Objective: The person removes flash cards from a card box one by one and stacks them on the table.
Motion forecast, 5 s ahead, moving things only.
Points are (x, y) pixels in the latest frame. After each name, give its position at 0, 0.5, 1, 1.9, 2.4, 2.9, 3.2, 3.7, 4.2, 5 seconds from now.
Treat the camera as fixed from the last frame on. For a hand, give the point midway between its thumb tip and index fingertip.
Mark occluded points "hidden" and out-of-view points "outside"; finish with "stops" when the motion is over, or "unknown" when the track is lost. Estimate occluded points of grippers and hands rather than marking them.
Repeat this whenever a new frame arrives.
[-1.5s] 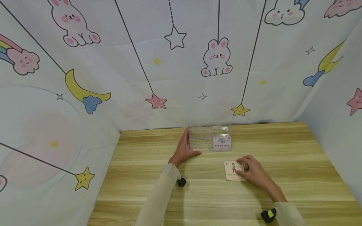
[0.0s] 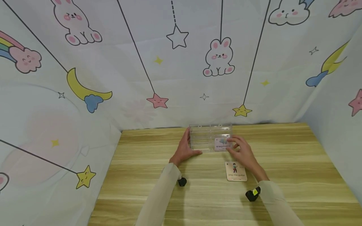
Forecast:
pink elephant flash card: (223, 144) (222, 146) (222, 143) (231, 150) (234, 158) (237, 166) (237, 170) stops
right hand: (223, 144) (221, 145) (221, 143) (228, 146) (230, 154) (233, 161) (234, 164) (233, 165) stops

